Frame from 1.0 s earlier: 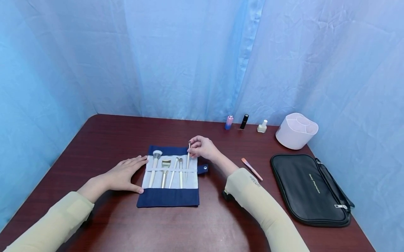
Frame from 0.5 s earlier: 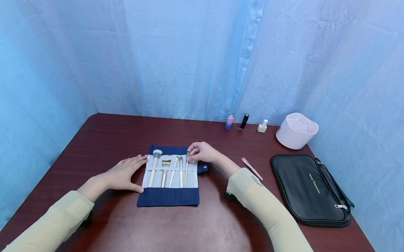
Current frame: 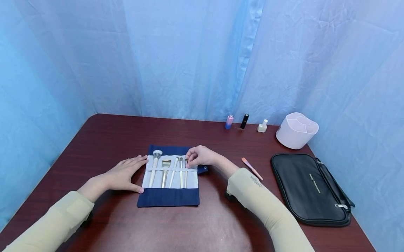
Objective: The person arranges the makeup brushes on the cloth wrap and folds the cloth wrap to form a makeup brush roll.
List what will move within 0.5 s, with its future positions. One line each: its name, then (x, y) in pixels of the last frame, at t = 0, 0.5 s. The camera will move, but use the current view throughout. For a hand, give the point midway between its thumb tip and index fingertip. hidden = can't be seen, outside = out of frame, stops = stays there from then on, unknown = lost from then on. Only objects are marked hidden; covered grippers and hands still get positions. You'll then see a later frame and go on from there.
right hand: (190, 163) (197, 155)

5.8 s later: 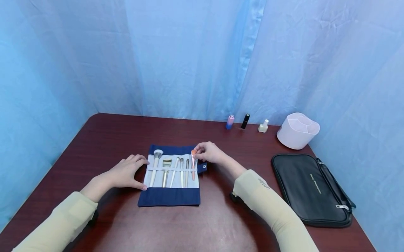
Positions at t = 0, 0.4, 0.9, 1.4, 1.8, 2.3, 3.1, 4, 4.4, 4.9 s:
navy cloth brush wrap with pale lining: (171, 175) (171, 175) (171, 175) (171, 175) (171, 175) (174, 176) (191, 178) stops
thin makeup brush with small dark tip: (187, 173) (187, 173) (187, 173) (187, 173) (187, 173) (190, 173) (205, 167) (205, 164) (205, 163) (202, 161)
pink makeup brush with orange bristles: (193, 165) (193, 172) (192, 178) (193, 178) (193, 178) (195, 177) (211, 167) (210, 163) (210, 162) (207, 159)
left hand: (153, 174) (153, 174) (153, 175) (153, 170) (158, 159) (158, 162) (161, 178) (169, 160) (172, 165) (173, 169)
right hand: (197, 155) (197, 164) (197, 168) (199, 167) (195, 181) (199, 182) (220, 170) (220, 170) (219, 180) (220, 177)

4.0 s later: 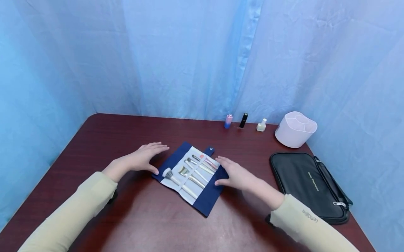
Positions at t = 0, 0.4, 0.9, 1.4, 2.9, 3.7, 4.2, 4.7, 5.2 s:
pink makeup brush with orange bristles: (208, 162) (208, 161) (206, 159) (202, 157) stops
left hand: (168, 160) (171, 164) (172, 168) (171, 175) (173, 190) (171, 168) (171, 171) (173, 169) (179, 179)
right hand: (219, 169) (218, 179) (218, 176) (218, 171) (222, 193) (222, 170) (218, 171) (214, 181) (214, 177)

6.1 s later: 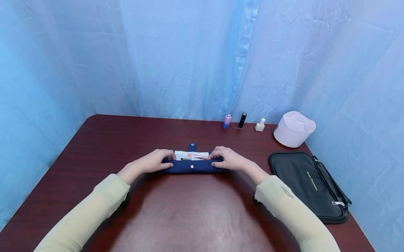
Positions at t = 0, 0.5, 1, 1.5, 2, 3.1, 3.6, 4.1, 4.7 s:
navy cloth brush wrap with pale lining: (192, 164) (192, 164) (192, 160) (193, 155) (193, 156) (199, 169) stops
left hand: (178, 162) (177, 162) (176, 155) (176, 149) (178, 151) (191, 172) (189, 169) stops
right hand: (213, 161) (215, 162) (216, 157) (215, 148) (214, 150) (203, 156) (201, 158) (202, 162) (199, 165)

